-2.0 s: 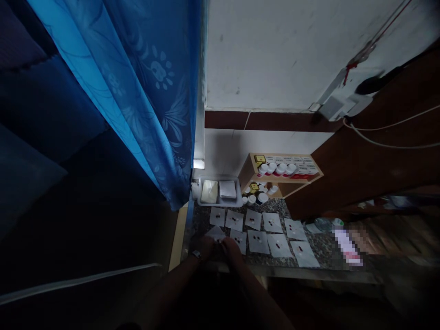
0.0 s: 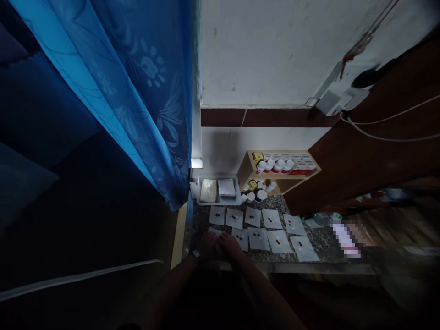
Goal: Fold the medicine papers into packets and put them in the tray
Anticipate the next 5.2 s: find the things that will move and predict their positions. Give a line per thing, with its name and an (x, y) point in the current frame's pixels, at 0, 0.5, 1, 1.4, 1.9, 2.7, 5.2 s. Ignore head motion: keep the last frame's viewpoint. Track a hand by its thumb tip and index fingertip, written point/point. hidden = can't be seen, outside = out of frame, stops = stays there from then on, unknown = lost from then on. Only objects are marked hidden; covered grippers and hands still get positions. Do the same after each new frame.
left hand: (215, 242)/(217, 240) (213, 248)/(213, 250) (215, 248)/(215, 250) (213, 243)/(214, 247) (211, 241)/(213, 238) (211, 239)/(213, 235) (209, 244)/(213, 243)

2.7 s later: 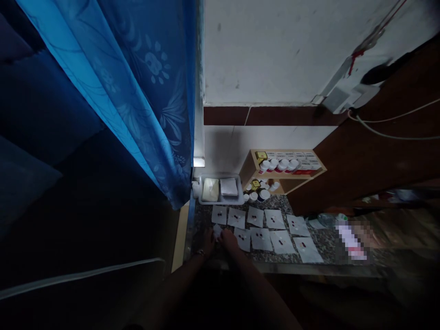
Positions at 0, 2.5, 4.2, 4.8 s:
left hand: (213, 239)/(215, 234) (211, 243)/(215, 243) (213, 248)/(217, 242) (212, 250)/(216, 245)

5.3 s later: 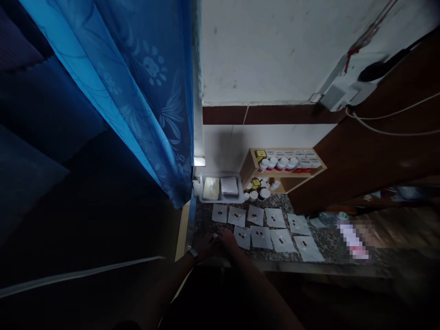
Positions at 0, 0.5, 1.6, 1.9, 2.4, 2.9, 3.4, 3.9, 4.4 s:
right hand: (217, 238)/(217, 239) (218, 244)/(216, 238) (227, 241)/(224, 239) (227, 236)/(225, 237) (220, 248)/(219, 237) (219, 246)/(219, 236) (223, 246)/(217, 240) (222, 240)/(218, 240) (223, 240)/(219, 239)

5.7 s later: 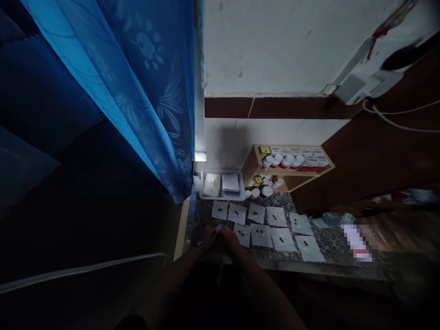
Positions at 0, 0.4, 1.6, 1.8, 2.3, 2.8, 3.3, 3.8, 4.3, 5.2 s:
left hand: (216, 233)/(216, 236) (216, 233)/(217, 235) (217, 233)/(220, 231) (218, 232)/(220, 230) (218, 227)/(221, 224) (219, 226)/(219, 226) (222, 225)/(221, 225) (216, 229)/(213, 224) (219, 233)/(218, 225) (220, 227)/(219, 226)
right hand: (221, 236)/(219, 236) (221, 234)/(217, 234) (221, 230)/(219, 232) (222, 229)/(221, 232) (223, 226)/(222, 228) (224, 226)/(223, 225) (224, 228)/(222, 225) (218, 231)/(218, 234) (223, 235)/(222, 234) (224, 234)/(222, 234)

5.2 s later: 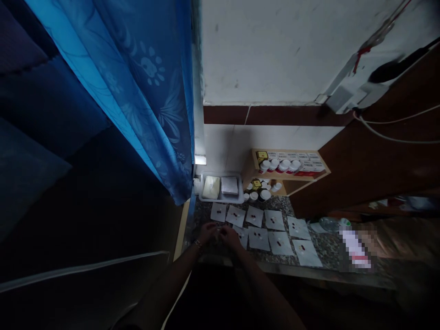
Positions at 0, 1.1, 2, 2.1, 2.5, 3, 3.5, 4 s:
white medicine paper: (218, 231) (219, 232) (219, 230) (220, 229) (219, 229) (221, 227) (223, 225) (224, 224)
left hand: (218, 228)/(216, 227) (216, 231)/(219, 229) (218, 235)/(218, 237) (219, 234)/(217, 235) (220, 233)/(218, 235) (221, 233)/(221, 229) stops
right hand: (221, 235)/(219, 235) (221, 235)/(219, 236) (220, 233)/(221, 236) (221, 232)/(221, 235) (222, 235)/(218, 232) (223, 232)/(220, 233) (224, 229)/(223, 230) (225, 226)/(224, 224)

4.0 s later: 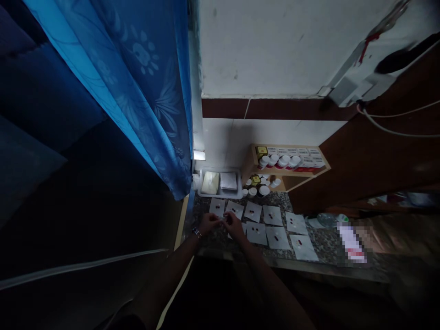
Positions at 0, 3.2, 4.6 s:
white medicine paper: (223, 219) (230, 189) (228, 193)
right hand: (223, 221)/(222, 219) (232, 190)/(231, 189) (223, 220)/(220, 217)

